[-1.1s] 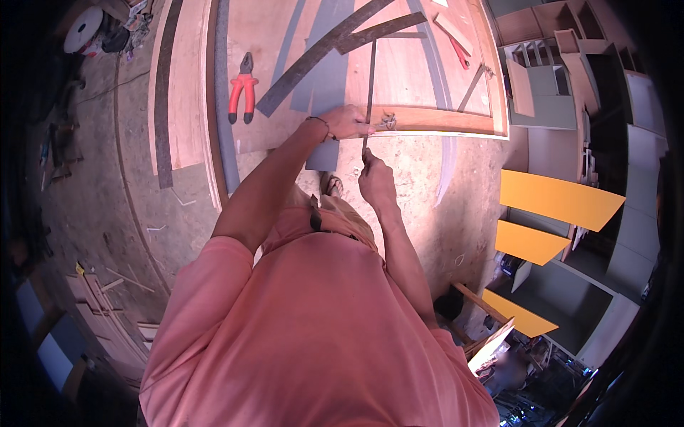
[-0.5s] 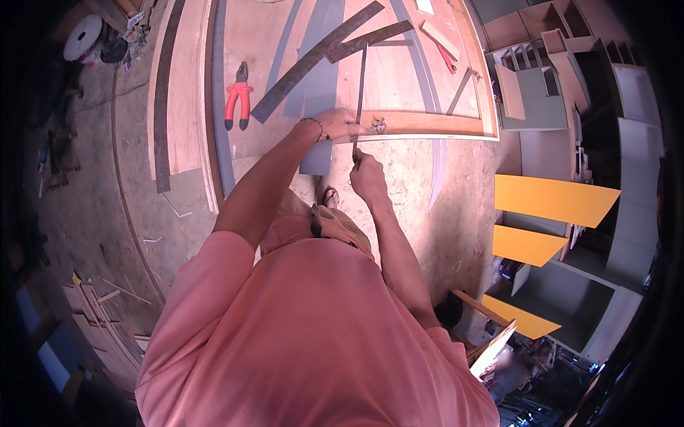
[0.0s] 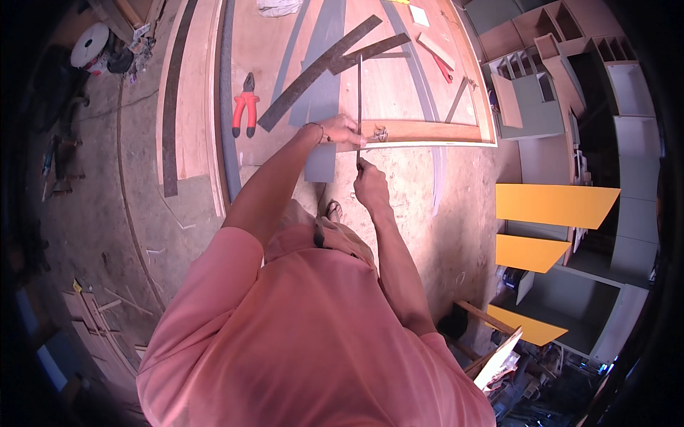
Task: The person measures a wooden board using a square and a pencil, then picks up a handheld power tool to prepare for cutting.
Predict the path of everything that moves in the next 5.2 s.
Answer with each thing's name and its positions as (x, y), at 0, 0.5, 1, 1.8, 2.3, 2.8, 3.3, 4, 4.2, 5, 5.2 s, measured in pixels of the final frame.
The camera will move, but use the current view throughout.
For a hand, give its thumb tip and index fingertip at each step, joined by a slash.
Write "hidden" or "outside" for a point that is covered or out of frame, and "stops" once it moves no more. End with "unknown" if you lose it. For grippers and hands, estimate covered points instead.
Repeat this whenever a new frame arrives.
metal try square: (359, 112) (359, 106) (451, 105) (364, 70) (356, 61) (356, 61) (356, 61) (356, 61) (356, 61) hidden hidden
left hand: (364, 142)/(357, 141) (362, 150)/(363, 142) (336, 185)/(332, 199) (274, 264)/(275, 264) (303, 244)/(301, 243) (291, 288)/(289, 287) (255, 305)/(251, 304) (175, 310)/(173, 308) (159, 292)/(150, 290) (55, 178)/(44, 182) (56, 178)/(51, 179)
right hand: (361, 170)/(358, 163) (355, 170)/(356, 161) (425, 158)/(428, 135) (399, 112)/(404, 99) (419, 304)/(417, 292) (444, 393)/(437, 398) (290, 282)/(290, 282) (234, 249)/(239, 245) (200, 210)/(203, 209) (124, 199)/(128, 197) (97, 208)/(101, 207)

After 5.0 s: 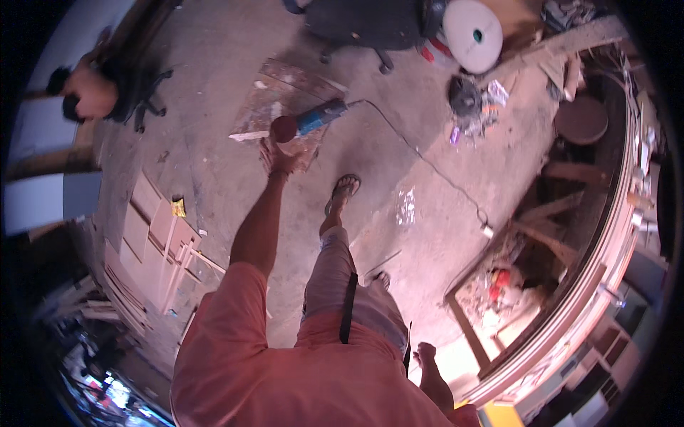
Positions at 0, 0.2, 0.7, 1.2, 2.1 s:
blue angle grinder: (311, 120) (306, 116) (352, 198) (350, 426) outside
left hand: (298, 149)/(267, 124) (290, 136)/(275, 117) (316, 223)/(327, 210) outside outside
right hand: (411, 339)/(412, 336) (404, 353)/(405, 351) (343, 275)/(370, 263) (334, 390)/(355, 400) outside

